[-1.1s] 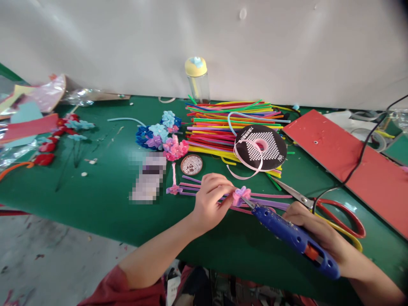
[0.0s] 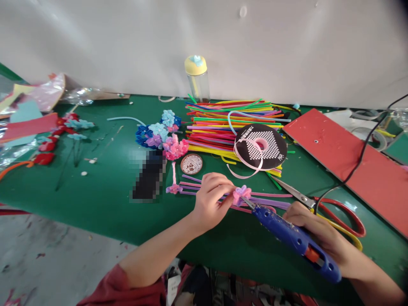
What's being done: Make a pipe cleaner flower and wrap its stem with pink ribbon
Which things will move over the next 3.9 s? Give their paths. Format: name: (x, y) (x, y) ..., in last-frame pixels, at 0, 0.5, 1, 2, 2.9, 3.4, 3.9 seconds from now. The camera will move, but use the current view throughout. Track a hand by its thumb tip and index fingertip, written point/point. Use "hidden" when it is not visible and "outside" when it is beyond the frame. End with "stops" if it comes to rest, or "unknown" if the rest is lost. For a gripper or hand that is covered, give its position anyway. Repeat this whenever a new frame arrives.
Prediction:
blue hot glue gun: (295, 239) (296, 239) (296, 239) (297, 240) (340, 190) (346, 178) (352, 163)
right hand: (301, 250)/(284, 232) (302, 250)/(285, 233) (303, 250)/(285, 234) (297, 247)/(282, 230) (329, 208)/(329, 187) (347, 184)/(353, 176) (296, 183)/(289, 169)

